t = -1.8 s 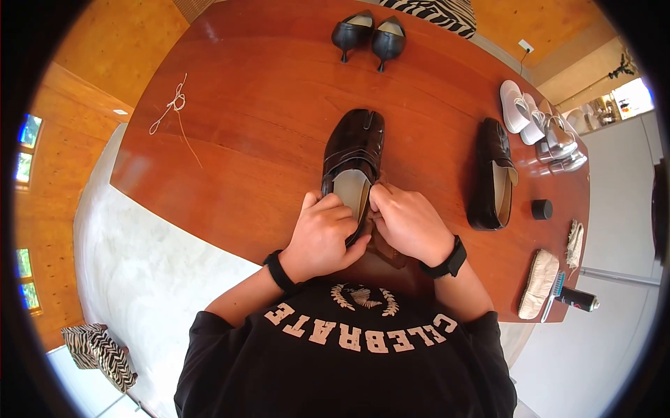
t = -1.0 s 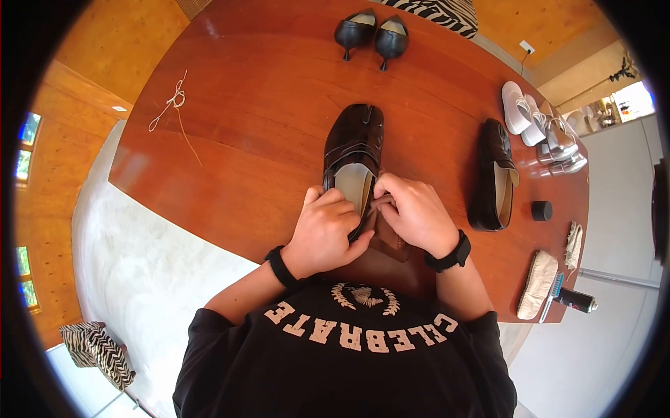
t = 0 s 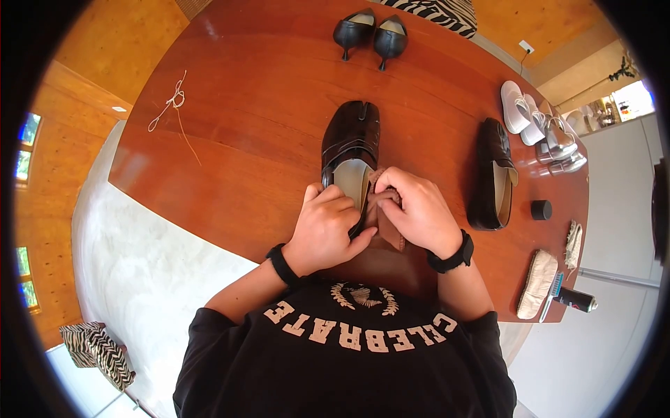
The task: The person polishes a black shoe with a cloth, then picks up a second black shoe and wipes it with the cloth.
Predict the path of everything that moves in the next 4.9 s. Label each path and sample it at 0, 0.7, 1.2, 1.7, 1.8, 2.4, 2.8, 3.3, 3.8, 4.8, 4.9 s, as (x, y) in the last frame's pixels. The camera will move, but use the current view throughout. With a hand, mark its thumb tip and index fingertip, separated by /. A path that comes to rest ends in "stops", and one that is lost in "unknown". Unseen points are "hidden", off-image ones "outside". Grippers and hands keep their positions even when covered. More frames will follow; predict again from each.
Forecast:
black leather loafer: (350, 159) (363, 169) (373, 184) (377, 186) (376, 185) (368, 164) (344, 144) (345, 148) (351, 155) (312, 150) (312, 150)
brown cloth: (384, 219) (421, 158) (400, 141) (408, 133) (409, 136) (430, 237) (535, 231) (508, 226) (511, 229) (516, 229) (518, 227)
left hand: (367, 231)/(349, 228) (357, 246)/(340, 237) (358, 255)/(341, 246) (364, 245)/(350, 246) (364, 242)/(351, 245) (369, 220)/(353, 224) (353, 197)/(337, 200) (363, 205)/(350, 206) (361, 213)/(349, 213) (482, 237)/(493, 221) (473, 234)/(476, 225)
right hand: (387, 201)/(387, 192) (432, 161)/(435, 146) (408, 160)/(400, 142) (414, 152)/(412, 134) (413, 155)/(412, 138) (437, 239)/(429, 220) (546, 237)/(550, 218) (517, 222)/(517, 207) (520, 227)/(522, 210) (528, 223)/(530, 209) (529, 222)/(531, 209)

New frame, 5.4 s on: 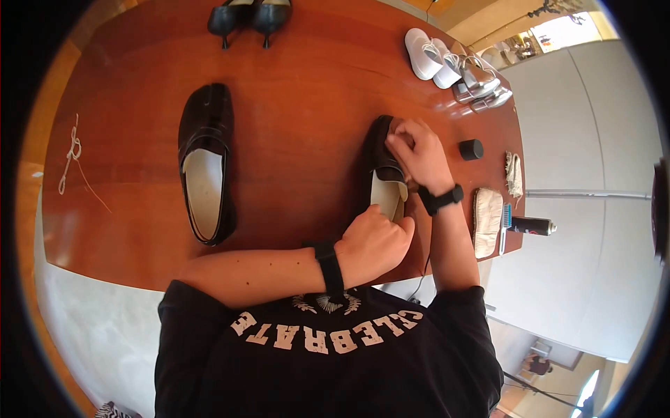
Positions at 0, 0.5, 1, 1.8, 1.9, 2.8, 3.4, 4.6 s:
brown cloth: (403, 152) (399, 144) (396, 132) (398, 140) (396, 140) (406, 142) (407, 147) hidden
right hand: (395, 137)/(401, 132) (390, 125)/(399, 126) (389, 112)/(398, 113) (388, 127)/(397, 129) (386, 130)/(395, 133) (400, 111)/(409, 116) (402, 117)/(411, 122) (404, 115)/(414, 119)

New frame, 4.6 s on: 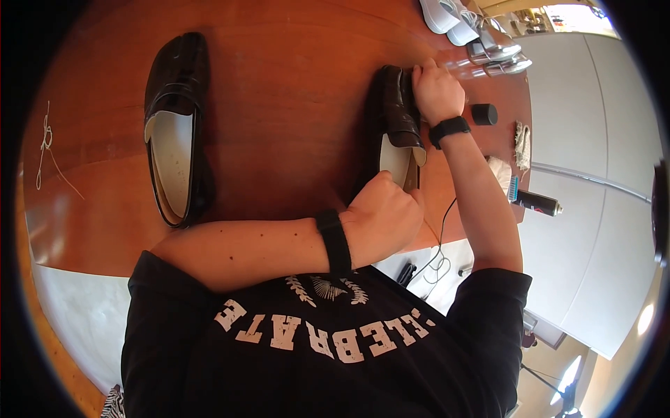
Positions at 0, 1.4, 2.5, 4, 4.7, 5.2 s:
brown cloth: hidden (451, 80) (363, 74) (396, 74) (406, 79) (419, 119)
right hand: (416, 68)/(426, 74) (445, 43)/(433, 41) (340, 39)/(336, 49) (394, 58)/(406, 56) (412, 70)/(418, 70) (430, 96)/(436, 99)

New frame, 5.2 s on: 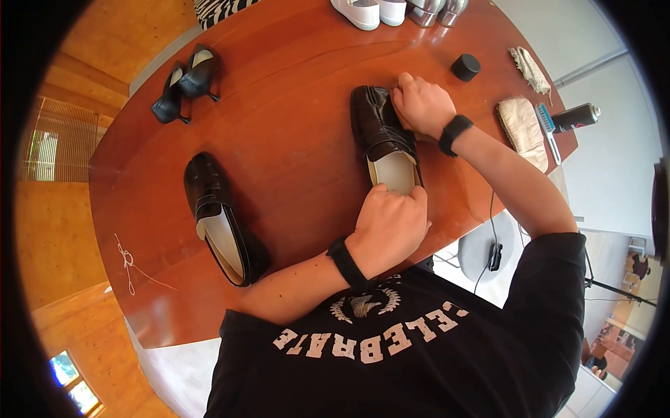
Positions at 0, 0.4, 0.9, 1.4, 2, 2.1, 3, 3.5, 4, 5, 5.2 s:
brown cloth: (402, 115) (403, 110) (374, 97) (372, 95) (366, 96) (363, 95) (426, 122) (391, 107) (381, 105) (355, 90) (356, 91)
right hand: (396, 90)/(406, 88) (399, 90)/(407, 89) (361, 84)/(375, 76) (355, 92)/(367, 78) (359, 91)/(347, 79) (356, 90)/(346, 83) (413, 103)/(408, 93) (384, 98)/(378, 87) (372, 98)/(365, 86) (348, 87)/(344, 79) (349, 90)/(344, 82)

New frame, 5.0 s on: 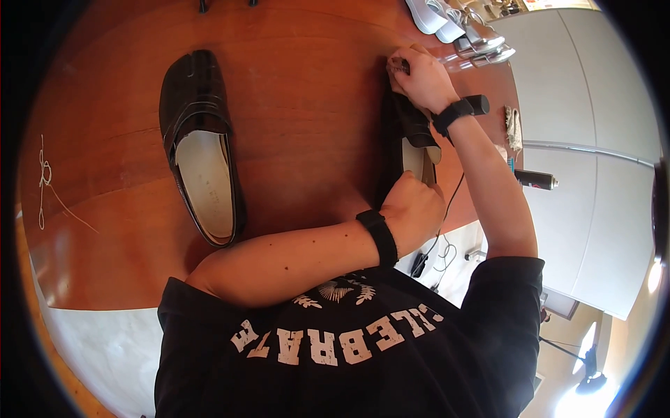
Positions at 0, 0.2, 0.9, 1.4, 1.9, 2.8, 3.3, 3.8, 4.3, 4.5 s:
brown cloth: (399, 75) (401, 77) (407, 93) (414, 71) (431, 110) (426, 101) (433, 119) (430, 118) (408, 79) (407, 87)
right hand: (395, 70)/(394, 60) (397, 73)/(394, 63) (402, 89)/(399, 79) (410, 65)/(409, 57) (431, 102)/(432, 94) (422, 96)/(424, 84) (426, 111)/(421, 88) (425, 105)/(421, 89) (406, 76)/(403, 62) (404, 86)/(399, 70)

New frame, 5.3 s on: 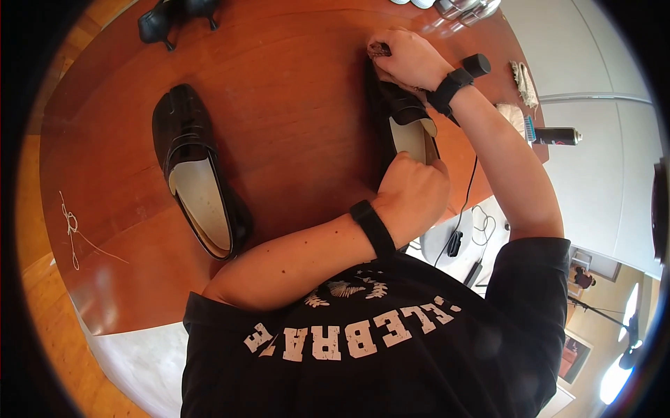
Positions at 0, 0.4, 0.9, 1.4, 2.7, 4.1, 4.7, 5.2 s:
brown cloth: (383, 61) (380, 60) (390, 63) (402, 79) (402, 69) (409, 55) (431, 68) (404, 61)
right hand: (378, 55)/(372, 46) (377, 56)/(370, 47) (378, 53)/(374, 48) (391, 75)/(389, 70) (405, 73)/(407, 63) (410, 59)/(412, 49) (411, 78)/(414, 70) (405, 59)/(409, 53)

